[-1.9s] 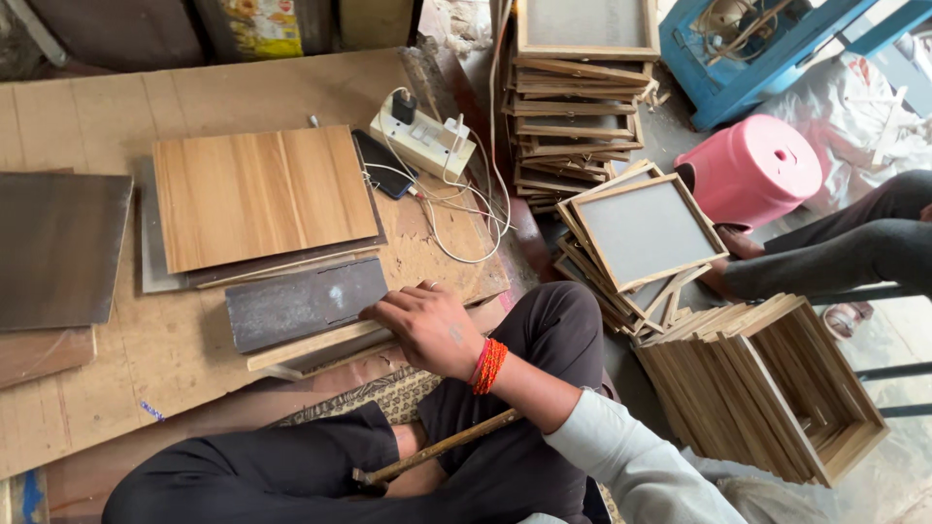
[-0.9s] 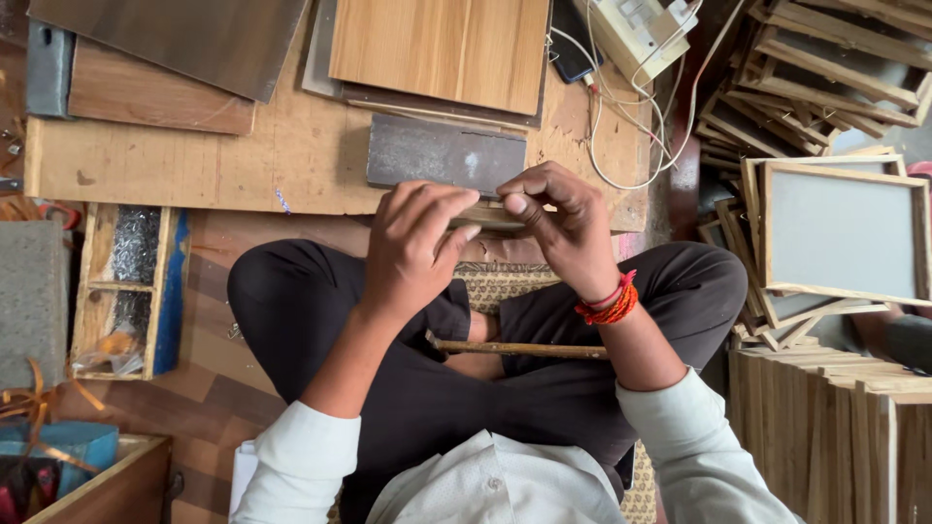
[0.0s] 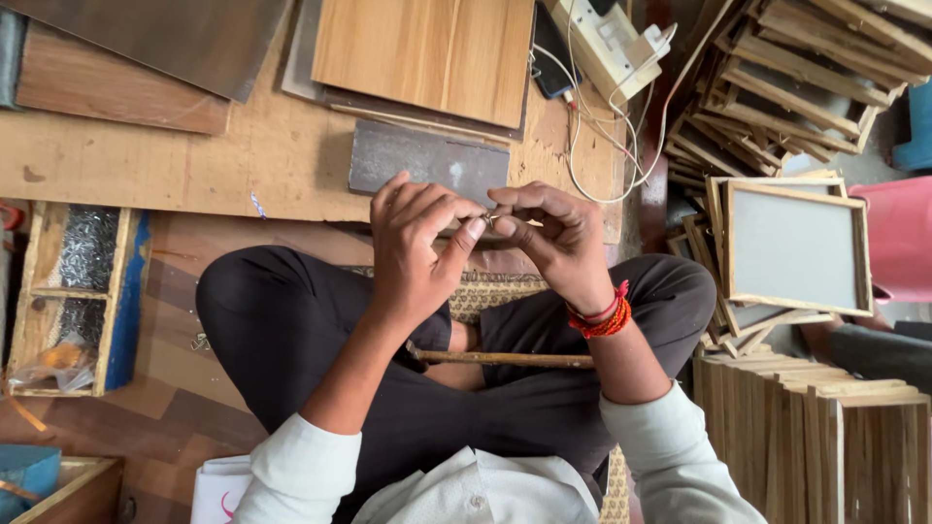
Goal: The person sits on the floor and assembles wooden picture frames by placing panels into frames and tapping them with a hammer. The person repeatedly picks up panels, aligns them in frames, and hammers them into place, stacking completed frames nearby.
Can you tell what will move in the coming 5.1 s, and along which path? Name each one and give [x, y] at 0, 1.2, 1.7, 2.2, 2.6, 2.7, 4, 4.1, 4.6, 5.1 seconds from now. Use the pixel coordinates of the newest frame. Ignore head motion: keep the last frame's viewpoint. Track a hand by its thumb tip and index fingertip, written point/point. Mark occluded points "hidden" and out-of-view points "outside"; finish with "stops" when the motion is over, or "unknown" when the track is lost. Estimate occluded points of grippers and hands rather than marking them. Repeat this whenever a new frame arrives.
wooden frame with dark backing panel: [488, 233] [467, 220] [471, 228] [450, 225] [451, 238] [461, 240] [402, 101] [402, 101] [403, 107] [404, 109]
wooden-handled hammer: [505, 358] [505, 358] [505, 358] [505, 358] [505, 358] [505, 358] [526, 352] [539, 336] [547, 226] [549, 219]
left hand: [481, 218]/[476, 215] [455, 211]/[451, 212] [444, 206]/[453, 202] [91, 249]/[86, 245] [107, 274]/[107, 254] [105, 278]/[104, 259] [268, 172]/[265, 158] [367, 167]/[368, 158] [448, 183]/[444, 176] [448, 181]/[444, 178]
right hand: [500, 226]/[495, 197] [502, 221]/[462, 180] [492, 248]/[484, 184] [474, 221]/[485, 183] [478, 234]/[478, 217] [501, 224]/[496, 209] [510, 369]/[504, 349] [525, 357]/[520, 328] [539, 301]/[546, 258] [535, 293]/[539, 254]

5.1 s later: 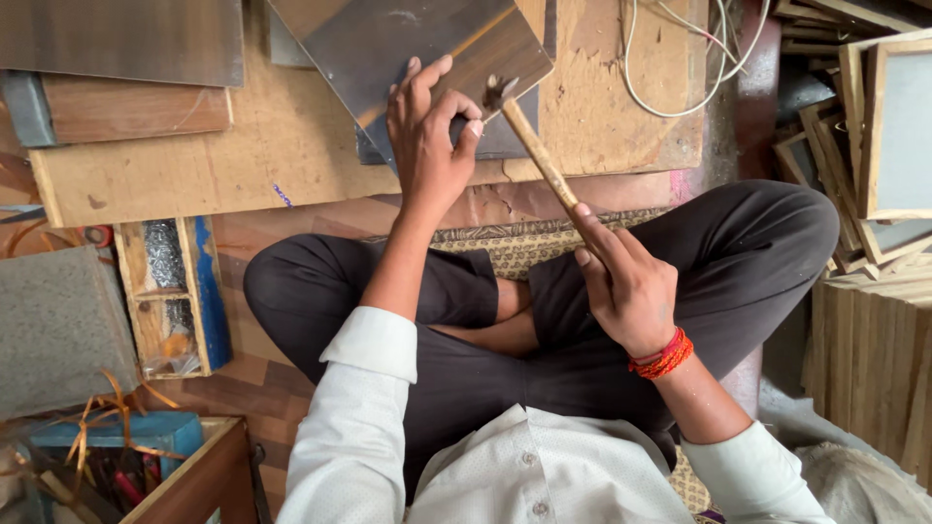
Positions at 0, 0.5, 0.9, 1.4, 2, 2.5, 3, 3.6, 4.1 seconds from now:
wooden frame with dark backing panel: [408, 48] [405, 44] [410, 44] [411, 46] [414, 50] [407, 37] [411, 48] [421, 92] [786, 162]
wooden-handled hammer: [561, 189] [585, 187] [555, 194] [551, 197] [599, 204] [557, 330] [567, 331] stops
left hand: [474, 124]/[467, 123] [484, 129]/[466, 105] [486, 125]/[466, 104] [479, 131]/[458, 76] [460, 138]/[445, 65] [456, 139]/[480, 122] [392, 183]/[371, 162] [375, 183]/[351, 150] [657, 323]/[697, 302]
right hand: [581, 249]/[580, 205] [595, 254]/[608, 216] [569, 252]/[573, 212] [572, 251]/[570, 218] [595, 252]/[594, 221] [581, 364]/[564, 317] [593, 264]/[586, 237] [534, 188]/[530, 139] [755, 285]/[791, 239]

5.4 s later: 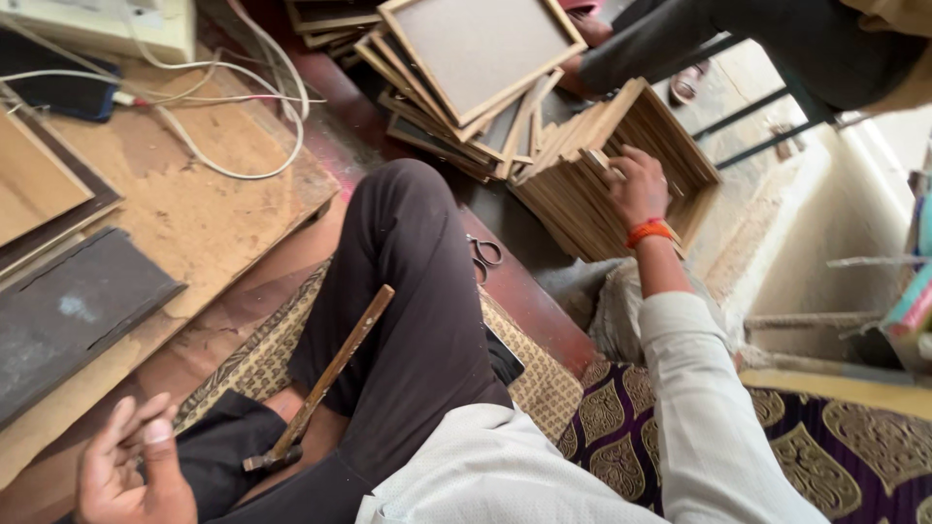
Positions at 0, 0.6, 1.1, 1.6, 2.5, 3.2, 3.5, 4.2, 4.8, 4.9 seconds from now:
open rectangular wooden frame: [658, 167] [338, 178] [225, 317] [214, 295] [128, 326] [136, 338] [150, 359] [150, 397] outside outside
left hand: [161, 422]/[136, 409] [95, 372]/[98, 323] outside/[40, 366] outside/[23, 397] outside outside outside outside outside outside
right hand: [609, 173]/[609, 162] [405, 330]/[372, 320] [326, 373]/[294, 367] [394, 185]/[371, 174] [364, 250]/[339, 229] [364, 247]/[331, 234] [326, 247]/[300, 218] [295, 228]/[282, 207] [316, 300]/[276, 292] [313, 290]/[281, 270]

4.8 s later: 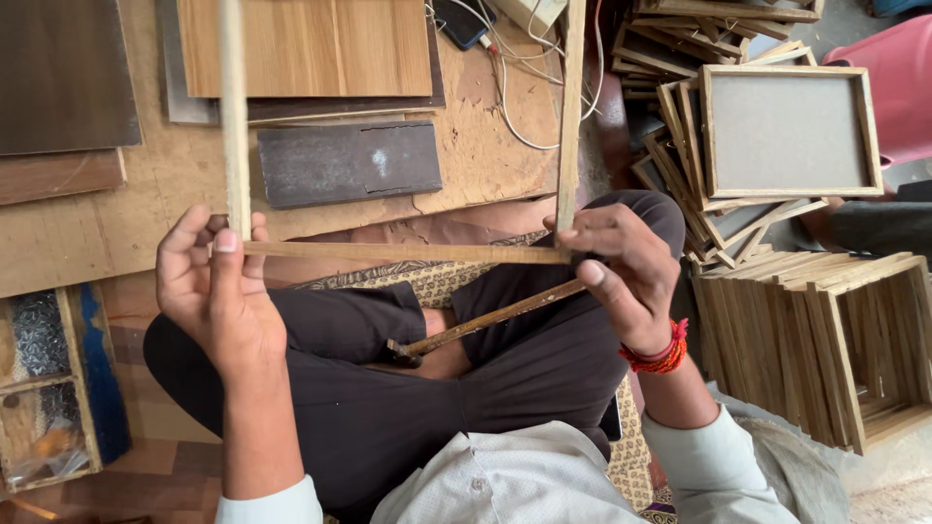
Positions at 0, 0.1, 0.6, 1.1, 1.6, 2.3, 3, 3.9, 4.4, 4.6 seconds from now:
wooden-handled hammer: [491, 317] [491, 317] [491, 317] [491, 317] [491, 317] [491, 317] [473, 316] [407, 197] [463, 204] [506, 210]
open rectangular wooden frame: [402, 109] [396, 106] [430, 135] [488, 195] [482, 212] [386, 159] [266, 54] [257, 55] [250, 61] [249, 58]
left hand: [227, 231]/[203, 209] [239, 243]/[211, 219] [293, 283]/[265, 251] [351, 295]/[337, 264] [351, 298]/[338, 272] [182, 217]/[150, 162] [260, 125]/[218, 125] [263, 111]/[216, 110] [269, 128]/[201, 116] [359, 143]/[348, 127]
right hand: [581, 265]/[569, 241] [576, 256]/[572, 227] [606, 201]/[587, 176] [651, 159]/[635, 140] [706, 133]/[664, 114] [517, 176]/[533, 161] [453, 321]/[439, 293] [451, 240]/[434, 202] [496, 255]/[496, 212] [533, 272]/[541, 229]

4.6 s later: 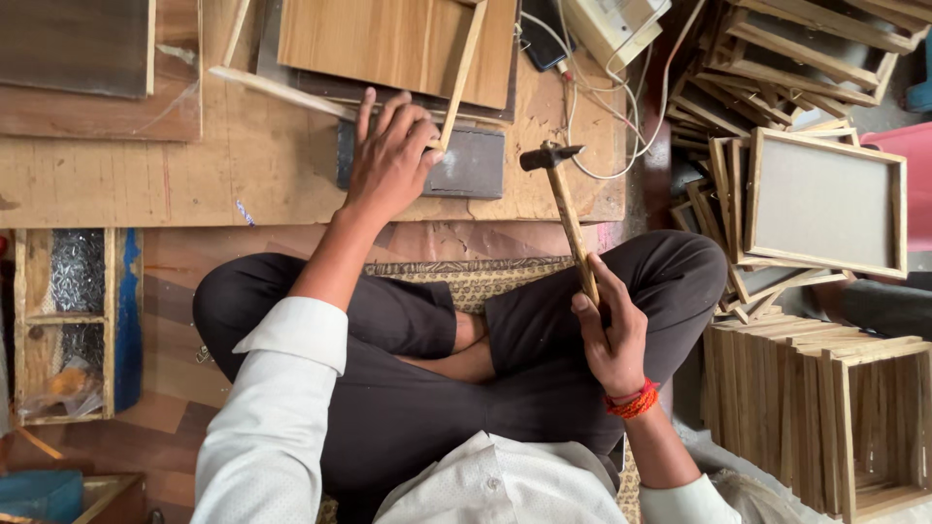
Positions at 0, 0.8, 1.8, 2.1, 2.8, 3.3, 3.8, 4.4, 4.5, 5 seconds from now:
wooden-handled hammer: [572, 233] [646, 211] [593, 177] [595, 178] [586, 236] [548, 365] [548, 343] stops
open rectangular wooden frame: [352, 47] [320, 111] [302, 97] [304, 96] [310, 102] [411, 68] [422, 86] [411, 83] stops
left hand: [434, 144]/[429, 128] [496, 142]/[486, 126] [491, 99]/[462, 98] [489, 102]/[460, 100] [500, 122]/[484, 95] [504, 150]/[516, 152] [361, 132]/[354, 113] [325, 144]/[306, 129] [328, 141]/[305, 123] [14, 322]/outside
right hand: [580, 296]/[595, 257] [660, 293]/[689, 245] [633, 254]/[641, 202] [625, 253]/[634, 204] [615, 298]/[617, 252] [570, 380]/[553, 354] [547, 318]/[546, 278] [520, 177]/[525, 151] [522, 167]/[526, 141] [559, 186]/[566, 154]

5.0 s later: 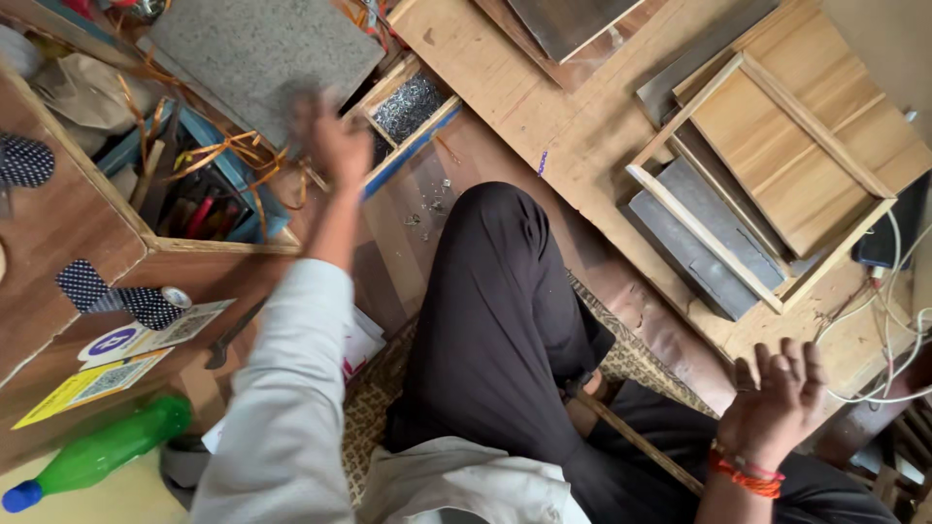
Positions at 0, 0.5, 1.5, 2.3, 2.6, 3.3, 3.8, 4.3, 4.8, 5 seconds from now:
dark wood-grain panel with grey back: [265, 51] [260, 46] [256, 47] [805, 120] [738, 202] [738, 180] [712, 159] [729, 165] [745, 166] [742, 169]
left hand: [365, 111]/[341, 76] [321, 137]/[297, 113] [297, 123]/[234, 100] [644, 112]/[687, 103] [633, 204]/[675, 183] [616, 180]/[631, 156] [594, 158]/[603, 137] [604, 155]/[619, 145] [616, 160]/[620, 149] [615, 162]/[611, 153]
right hand: [784, 364]/[812, 346] [745, 366]/[766, 349] [736, 376]/[753, 359] [758, 383]/[788, 370] [780, 366]/[813, 352] [760, 312]/[783, 301] [750, 301]/[761, 292] [746, 300]/[764, 292] stops

